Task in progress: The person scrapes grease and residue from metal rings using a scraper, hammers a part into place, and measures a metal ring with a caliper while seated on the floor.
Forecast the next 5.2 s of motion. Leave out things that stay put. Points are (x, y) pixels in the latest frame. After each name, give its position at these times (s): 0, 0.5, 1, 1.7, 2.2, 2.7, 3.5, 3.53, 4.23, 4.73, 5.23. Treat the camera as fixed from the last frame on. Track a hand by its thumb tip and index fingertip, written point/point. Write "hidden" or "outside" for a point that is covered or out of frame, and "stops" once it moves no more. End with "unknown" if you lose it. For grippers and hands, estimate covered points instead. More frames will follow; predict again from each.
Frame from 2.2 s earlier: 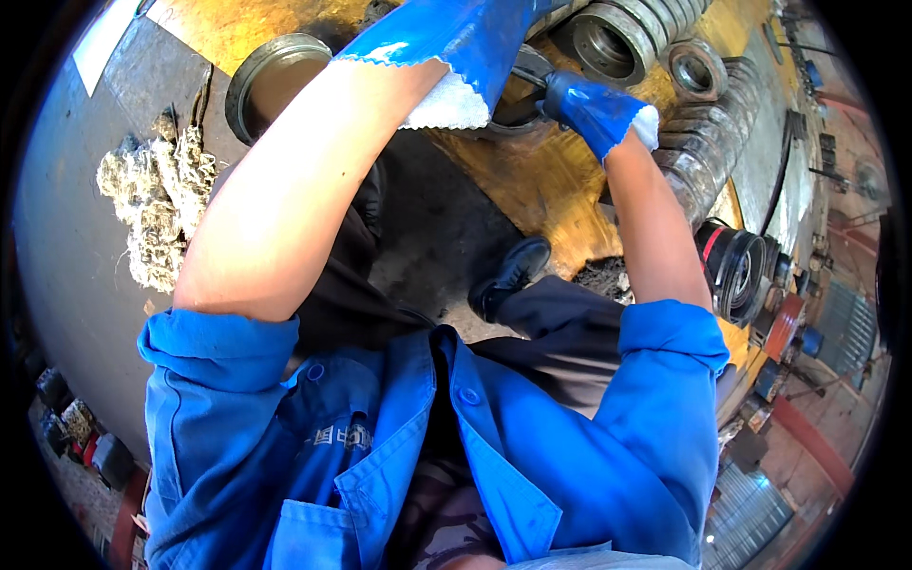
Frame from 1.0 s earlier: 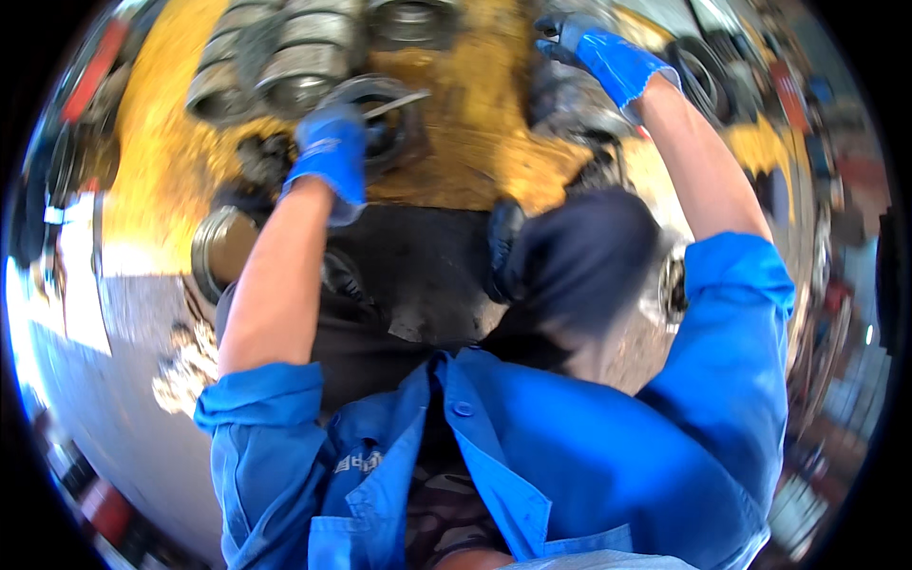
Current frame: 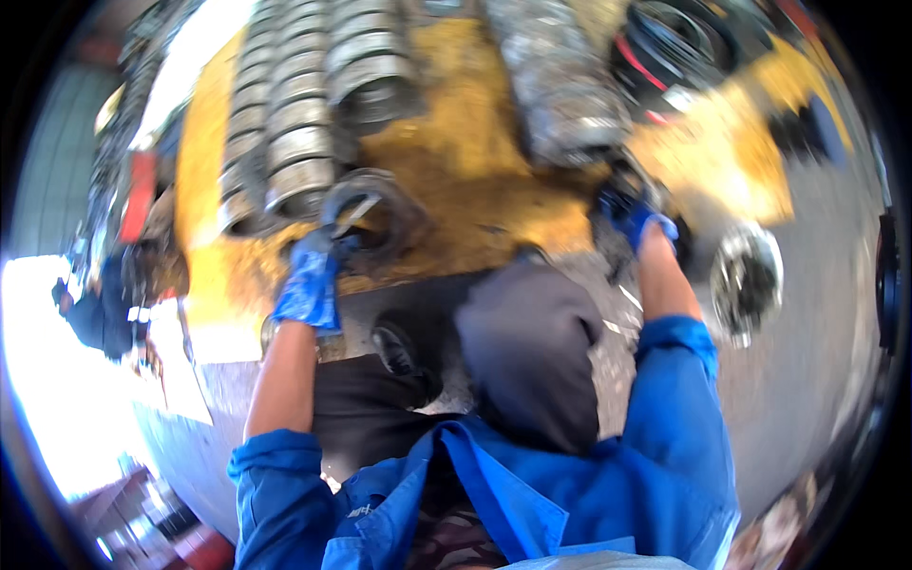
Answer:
steel bearing housing: (373, 221) (364, 215) (357, 212) (359, 212) (358, 210) (353, 217) (350, 216) (349, 215) (364, 202) (362, 213) (358, 217)
steel hammer: (636, 174) hidden hidden (499, 110) (394, 241) (373, 234) (379, 225) (377, 220) (392, 207) (367, 223) (361, 234)
thin metal punch rod: (356, 215) (374, 214) (375, 201) (378, 198) hidden hidden hidden hidden hidden (370, 211) (366, 215)
left hand: (353, 240)/(342, 238) (362, 241)/(356, 240) (354, 210)/(351, 207) (352, 198)/(351, 193) (350, 204)/(350, 198) (347, 206)/(346, 200) (335, 205)/(342, 201) (336, 202)/(344, 198) (356, 201)/(356, 187) (366, 239)/(356, 231) (360, 241)/(351, 233)
right hand: (639, 182)/(617, 182) (597, 142)/(584, 147) (593, 93)/(587, 101) (480, 102)/(472, 98) (385, 265)/(391, 261) (370, 259)/(371, 252) (374, 258)/(378, 251) (378, 256)/(379, 246) (390, 241)/(388, 231) (361, 256)/(358, 244) (351, 263)/(352, 257)

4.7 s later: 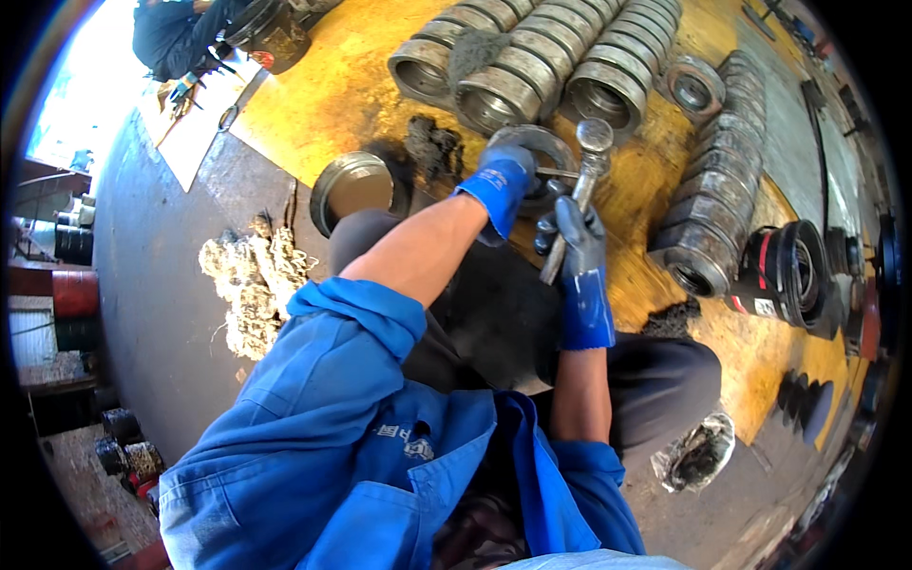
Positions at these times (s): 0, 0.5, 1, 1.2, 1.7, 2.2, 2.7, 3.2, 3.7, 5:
steel hammer: (583, 185) (572, 187) (556, 191) (570, 184) (561, 192) (560, 192) (555, 198) (563, 199) (687, 208) hidden
thin metal punch rod: (553, 172) (546, 172) (552, 174) (547, 169) (546, 170) (554, 171) (553, 176) (550, 192) (546, 207) (548, 214)
left hand: (532, 187)/(525, 173) (524, 183)/(519, 170) (528, 188)/(522, 174) (527, 185)/(520, 170) (527, 179)/(525, 167) (533, 177)/(533, 165) (535, 166)/(543, 153) (526, 207)/(525, 201) (519, 202)/(522, 194) (513, 204)/(515, 199)
right hand: (562, 200)/(556, 188) (550, 196)/(542, 191) (533, 208)/(534, 206) (543, 195)/(542, 190) (536, 202)/(535, 201) (538, 202)/(535, 199) (534, 205)/(531, 206) (542, 210)/(539, 208) (675, 198)/(669, 182) (666, 216)/(677, 184)

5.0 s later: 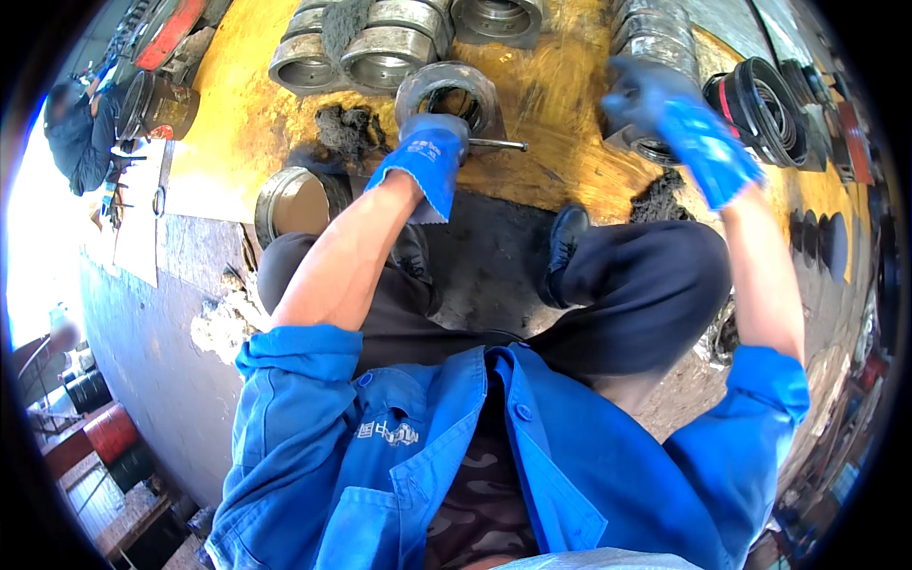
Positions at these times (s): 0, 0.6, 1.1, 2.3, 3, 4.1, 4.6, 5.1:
steel bearing housing: (450, 110) (454, 117) (458, 111) (468, 116) (480, 141) (479, 139) (485, 141) (480, 148)
thin metal punch rod: (492, 144) (546, 83) (618, 65) (557, 117) (541, 120) (562, 107) (628, 100) (735, 129)
long flat scraper blade: hidden (520, 91) (562, 72) (520, 115) (483, 120) (502, 83) (567, 45) (663, 46)
grease-coated metal ring: hidden hidden hidden (471, 137) (465, 101) (480, 67) (522, 40) (615, 51)
thin metal retaining ring: hidden hidden hidden hidden (482, 119) (466, 111) (476, 115) (476, 134)
left hand: (451, 149)/(452, 143) (453, 71)/(448, 71) (408, 68)/(396, 79) (427, 88)/(423, 83) (444, 128)/(431, 117) (447, 129)/(434, 115) (444, 124)/(434, 124) (427, 127)/(448, 136)
right hand: (615, 100)/(615, 64) (549, 107)/(562, 115) (592, 75)/(587, 85) (537, 115)/(529, 121) (521, 120)/(517, 126) (543, 97)/(543, 102) (616, 72)/(609, 74) (721, 100)/(714, 95)

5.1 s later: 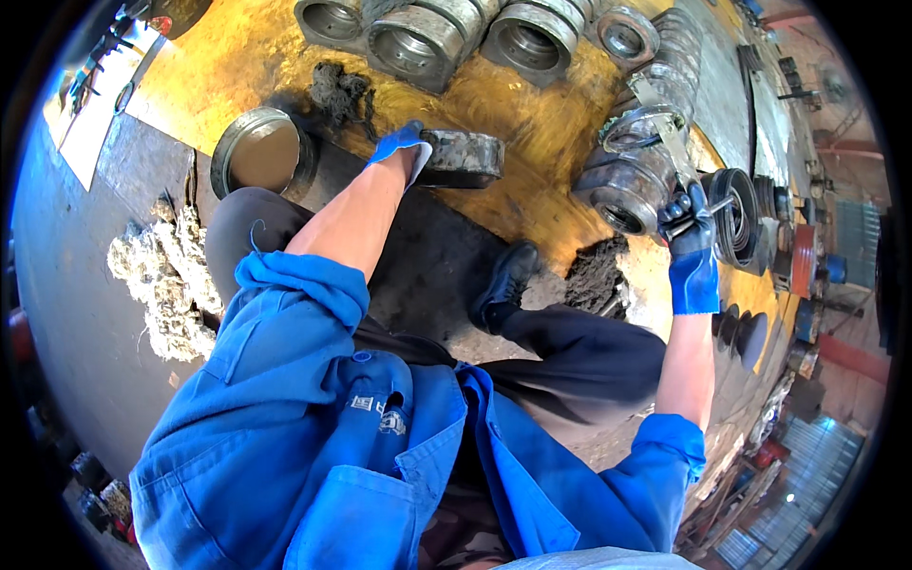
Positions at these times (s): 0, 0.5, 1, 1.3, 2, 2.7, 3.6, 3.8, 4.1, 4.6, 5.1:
steel bearing housing: (459, 158) (451, 188) (447, 198) (433, 198) (439, 135) (434, 142) (483, 145) stops
thin metal punch rod: (698, 217) (680, 215) (680, 212) (681, 215) (682, 219) (692, 245) (683, 212) (681, 195) (686, 196) (670, 179) (666, 172)
long flat scraper blade: (665, 131) (645, 123) (641, 124) (642, 126) (652, 137) (652, 166) (661, 129) (666, 125) (674, 126) (647, 109) (634, 95)
grease-coated metal ring: (641, 128) (626, 120) (625, 114) (629, 111) (626, 104) (641, 133) (725, 171) (742, 191) (737, 196) (695, 149) (606, 65)
thin metal retaining ring: (461, 142) (454, 160) (453, 165) (449, 166) (477, 144) (468, 157) (512, 168) stops
left hand: (417, 121)/(431, 136) (417, 178)/(427, 182) (413, 204)/(419, 208) (394, 199)/(398, 201) (427, 95)/(425, 91) (402, 122)/(406, 127) (581, 31)/(572, 29) (626, 89)/(593, 59) (642, 119)/(609, 65) (590, 83)/(555, 66) (539, 33)/(518, 30)
right hand: (696, 190)/(691, 185) (677, 190)/(672, 183) (675, 187)/(669, 180) (679, 195)/(673, 186) (683, 201)/(677, 198) (687, 227)/(678, 222) (676, 180)/(669, 169) (668, 164)/(672, 166) (672, 164)/(678, 170) (664, 149)/(648, 139) (662, 138)/(640, 128)

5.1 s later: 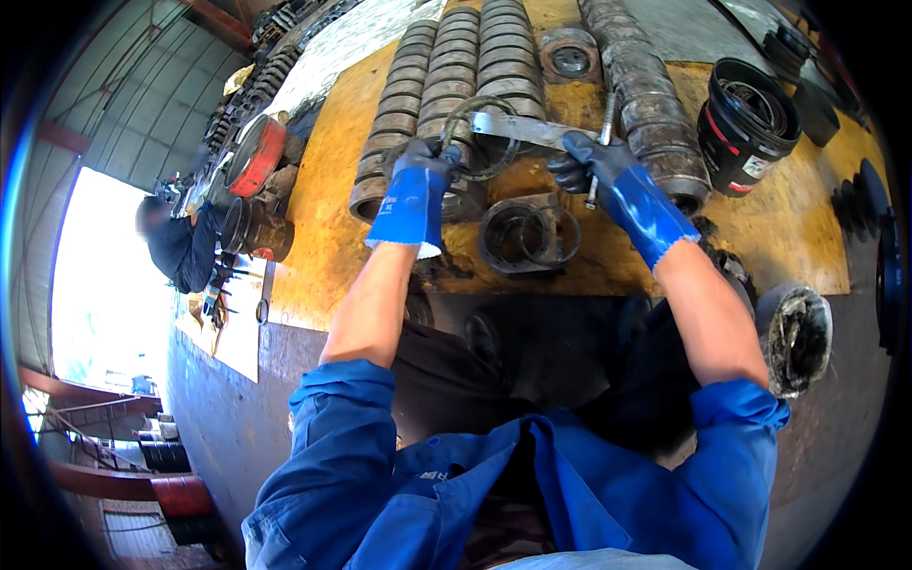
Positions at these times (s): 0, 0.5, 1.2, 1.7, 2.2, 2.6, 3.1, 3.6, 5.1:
thin metal punch rod: (601, 150) (607, 126) (563, 139) (549, 145) (537, 177) (537, 183) (557, 188) (574, 187) (590, 197)
long flat scraper blade: (523, 130) (493, 58) (434, 127) (443, 132) (442, 141) (437, 142) (459, 147) (479, 152) (512, 190)
grease-coated metal ring: (480, 138) (348, 116) (333, 139) (341, 145) (336, 142) (346, 139) (360, 141) (407, 162) (475, 209)
left hand: (456, 148)/(450, 154) (375, 135)/(387, 131) (377, 138)/(391, 112) (385, 133)/(396, 110) (373, 138)/(389, 110) (416, 140)/(405, 127) (381, 159)/(379, 148) (377, 162)/(381, 162) (451, 208)/(448, 207)
right hand: (564, 135)/(558, 141) (574, 96)/(555, 93) (505, 140)/(495, 132) (500, 148)/(491, 151) (501, 163)/(492, 174) (505, 166)/(492, 181) (525, 164)/(503, 182) (542, 164)/(525, 183) (557, 184)/(548, 199)

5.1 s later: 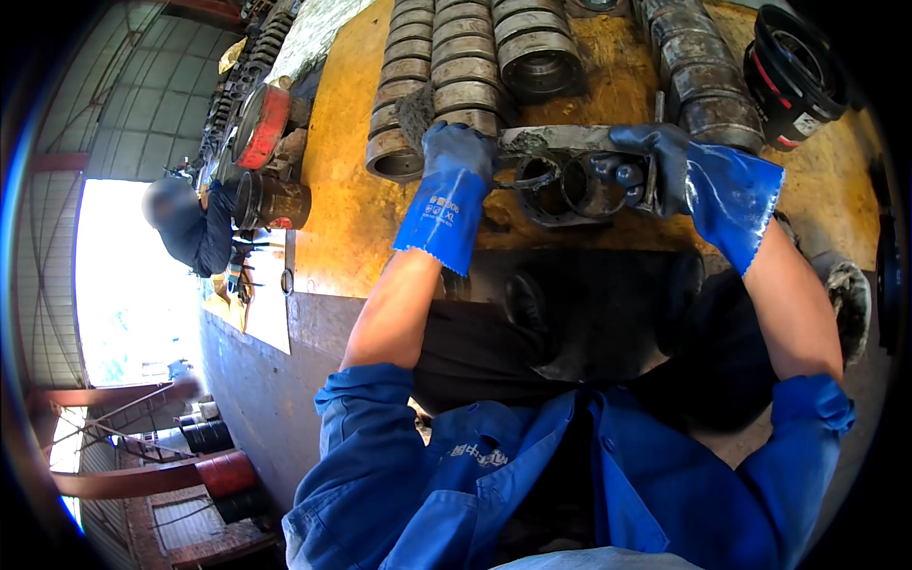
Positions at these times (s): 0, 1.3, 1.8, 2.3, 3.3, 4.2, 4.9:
thin metal punch rod: (654, 150) (629, 136) (629, 136) (658, 140) (675, 162) hidden hidden
long flat scraper blade: (559, 138) (499, 93) (498, 84) (520, 93) (532, 99) hidden (827, 326)
grease-coated metal ring: (510, 160) (370, 91) (386, 95) (398, 104) (464, 126) (438, 60) (441, 75)
left hand: (482, 160)/(478, 158) (371, 112)/(388, 104) (400, 113)/(406, 108) (392, 130)/(390, 135) (420, 128)/(417, 119) (430, 96)/(439, 89) (422, 103)/(428, 95)
right hand: (615, 131)/(603, 150) (592, 95)/(565, 134) (594, 94)/(571, 132) (618, 91)/(592, 138) (627, 90)/(610, 136) unknown

